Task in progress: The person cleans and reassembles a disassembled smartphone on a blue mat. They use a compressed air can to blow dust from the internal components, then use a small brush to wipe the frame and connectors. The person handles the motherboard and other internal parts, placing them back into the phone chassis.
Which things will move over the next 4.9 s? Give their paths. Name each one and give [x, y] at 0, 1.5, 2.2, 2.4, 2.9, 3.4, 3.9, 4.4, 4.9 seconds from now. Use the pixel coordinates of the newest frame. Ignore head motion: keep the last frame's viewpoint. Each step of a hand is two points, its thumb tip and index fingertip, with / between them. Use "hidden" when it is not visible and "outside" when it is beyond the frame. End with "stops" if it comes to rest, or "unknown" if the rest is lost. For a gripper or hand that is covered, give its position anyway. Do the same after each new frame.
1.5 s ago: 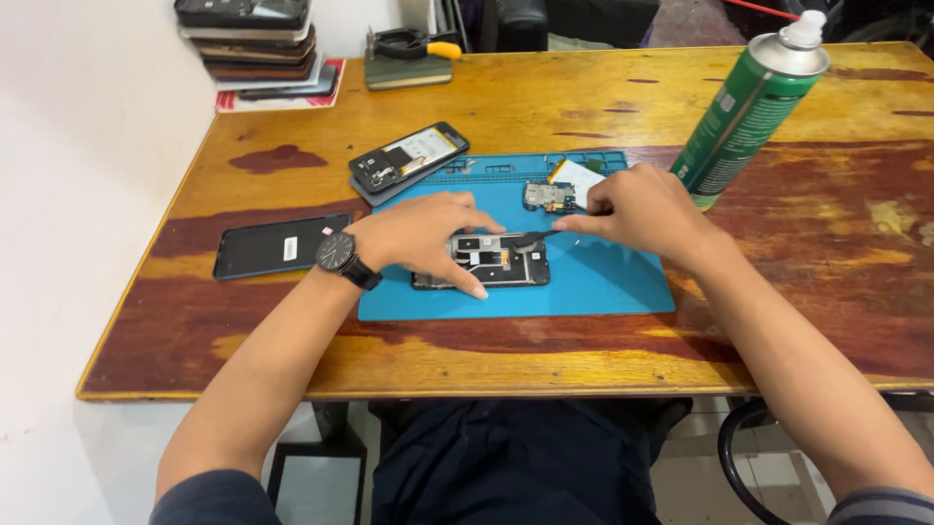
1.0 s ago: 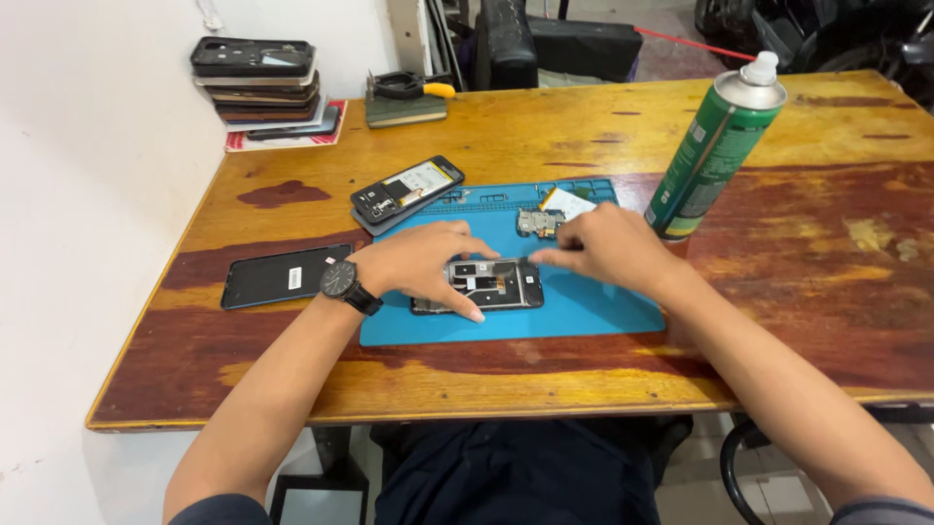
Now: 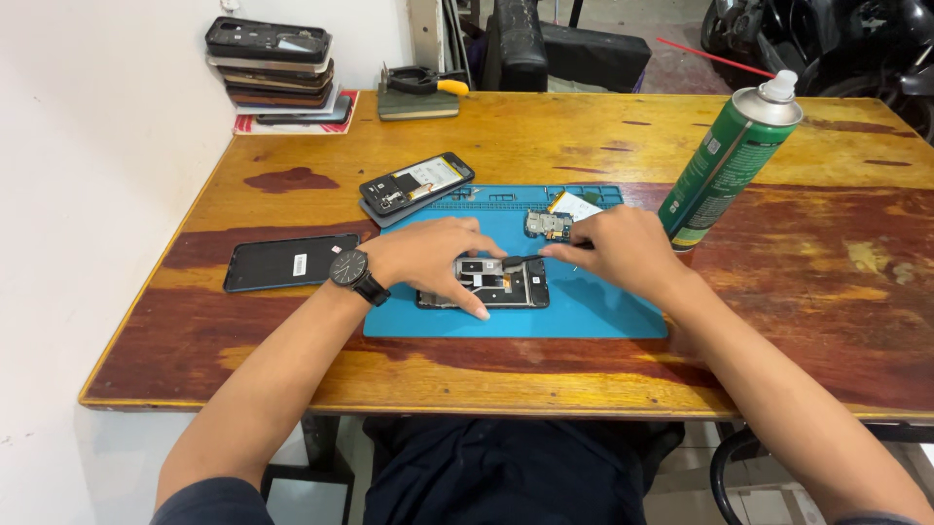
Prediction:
small black cleaning brush: [534, 258] [549, 262] [556, 229] [555, 234] [555, 242] stops
left hand: [480, 324]/[500, 259] [478, 324]/[500, 260] [491, 322]/[513, 273] [504, 319]/[497, 284] [512, 315]/[500, 279] [512, 316]/[501, 289] [511, 319]/[511, 280] [510, 317]/[503, 280] [509, 315]/[494, 285]
right hand: [548, 257]/[584, 252] [548, 267]/[583, 269] [566, 233]/[585, 230] [570, 247]/[561, 218] [569, 273]/[567, 242] [593, 268]/[592, 253] [576, 274]/[571, 261] [587, 282]/[582, 263] [585, 278]/[580, 262]

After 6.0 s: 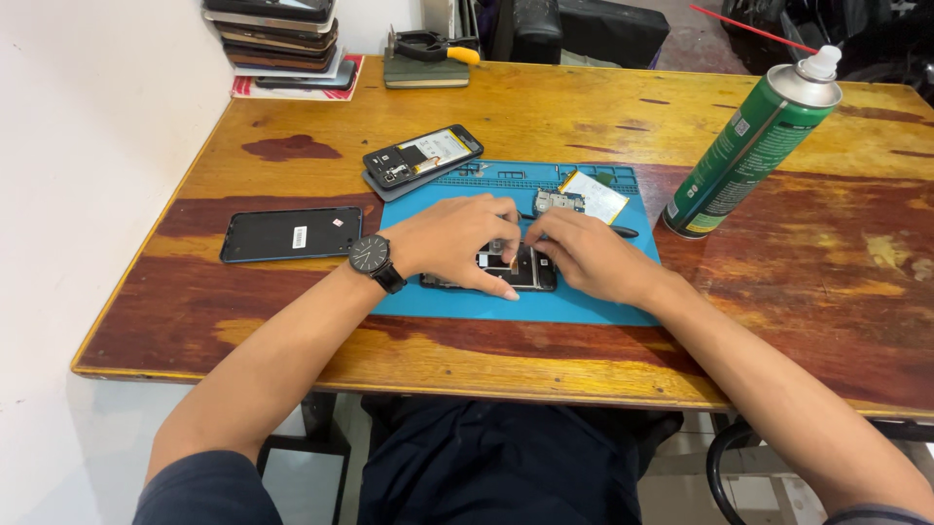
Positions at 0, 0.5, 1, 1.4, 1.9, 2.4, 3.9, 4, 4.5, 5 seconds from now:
left hand: [509, 301]/[494, 261] [514, 299]/[518, 242] [508, 301]/[508, 271] [506, 302]/[500, 269] [505, 303]/[498, 268] [505, 301]/[494, 271] [505, 300]/[495, 270] [504, 300]/[495, 272] [504, 300]/[494, 270] [499, 258]/[483, 238]
right hand: [540, 252]/[532, 243] [549, 249]/[537, 241] [544, 253]/[535, 243] [544, 267]/[528, 256] [538, 267]/[526, 253] [537, 272]/[520, 262] [535, 259]/[522, 248] [533, 263]/[521, 254] [540, 259]/[523, 247] [543, 258]/[524, 245]

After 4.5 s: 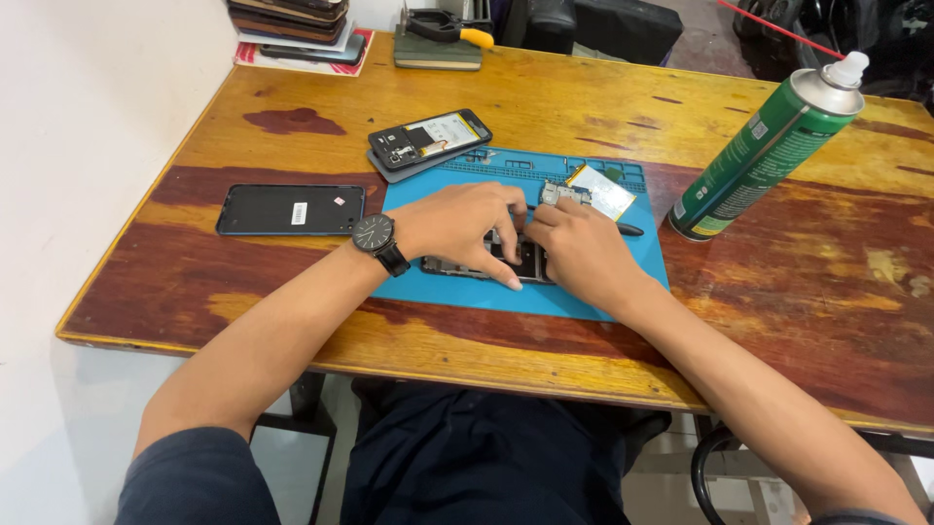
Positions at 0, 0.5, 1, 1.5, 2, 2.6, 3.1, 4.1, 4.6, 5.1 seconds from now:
black phone with exposed white battery: [429, 139] [429, 139] [437, 137] [425, 134] [395, 133] [413, 128] stops
small circuit board piece: [479, 155] [479, 155] [479, 155] [479, 155] hidden hidden [551, 154] [547, 185] [551, 188] [535, 233]
left hand: [510, 292]/[502, 262] [508, 249]/[492, 229] [416, 170]/[414, 115] [405, 166]/[400, 127] [480, 165]/[483, 139] [488, 143]/[492, 136] [547, 145]/[546, 123] [543, 180]/[555, 164] [537, 179]/[543, 174] [502, 283]/[509, 220]
right hand: [548, 254]/[532, 241] [551, 253]/[533, 239] [552, 247]/[532, 233] [547, 246]/[529, 235] [537, 250]/[526, 240] [565, 229]/[556, 219] [607, 206]/[595, 192] [554, 196]/[560, 178] [558, 198]/[555, 179] [546, 237]/[540, 229]

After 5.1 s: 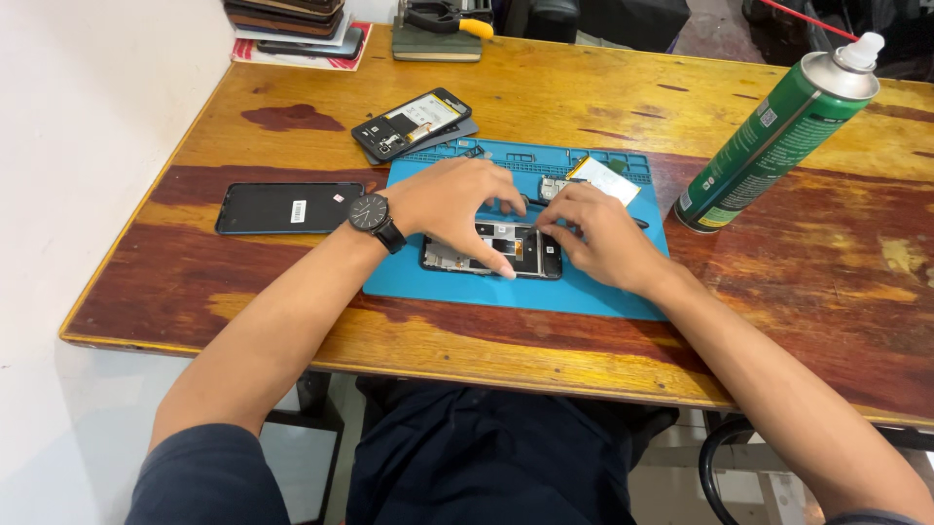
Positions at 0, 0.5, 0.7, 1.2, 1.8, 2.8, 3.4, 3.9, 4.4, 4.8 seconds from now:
left hand: [504, 279]/[510, 215] [504, 283]/[512, 220] [505, 284]/[511, 220] [506, 285]/[511, 220] [505, 285]/[512, 221] [515, 283]/[524, 219] [515, 283]/[524, 219] [512, 284]/[522, 220] [513, 285]/[516, 236] [513, 283]/[516, 243]

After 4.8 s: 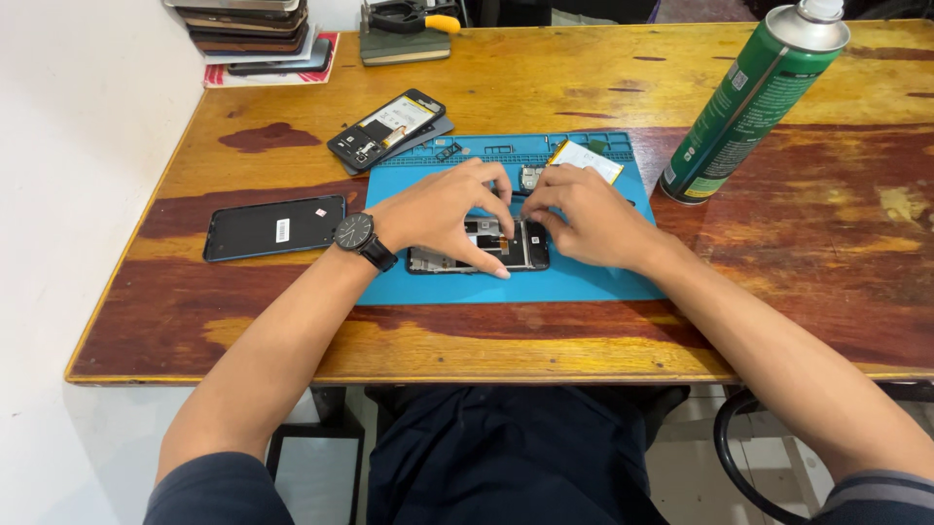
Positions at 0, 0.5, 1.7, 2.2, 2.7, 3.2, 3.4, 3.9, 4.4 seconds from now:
left hand: [499, 281]/[499, 241] [495, 280]/[499, 216] stops
right hand: [542, 220]/[530, 216] [532, 231]/[520, 228] [533, 228]/[516, 226] [537, 228]/[517, 225] [536, 229]/[516, 228] [537, 227]/[520, 226] [537, 228]/[517, 228] [530, 229]/[517, 224] [517, 239]/[510, 234]

